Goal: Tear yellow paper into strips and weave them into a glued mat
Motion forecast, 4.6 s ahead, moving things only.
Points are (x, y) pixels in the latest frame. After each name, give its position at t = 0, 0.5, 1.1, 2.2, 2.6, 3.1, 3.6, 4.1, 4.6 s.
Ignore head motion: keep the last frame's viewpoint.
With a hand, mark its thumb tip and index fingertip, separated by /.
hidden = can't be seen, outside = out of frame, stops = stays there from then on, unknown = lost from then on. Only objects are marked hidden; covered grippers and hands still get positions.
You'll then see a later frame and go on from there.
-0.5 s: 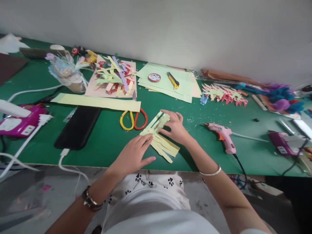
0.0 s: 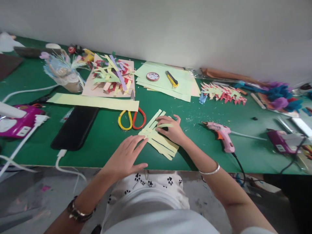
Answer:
pink hot glue gun: (223, 132) (223, 132) (223, 132) (223, 132) (223, 132) (223, 130) (221, 119) (178, 120) (177, 120)
left hand: (149, 165)/(150, 140) (147, 167)/(148, 143) (150, 168)/(151, 144) (153, 134)/(152, 132) (151, 136)/(154, 135) (150, 140)/(155, 132) (149, 141)/(153, 132) (148, 140)/(152, 130) (149, 140)/(152, 130)
right hand: (157, 128)/(158, 130) (157, 128)/(157, 129) (157, 127)/(157, 129) (155, 135)/(151, 134) (177, 140)/(173, 136) (215, 134)/(228, 132) (213, 128)/(220, 127) (181, 130)/(183, 122) (181, 129)/(181, 122)

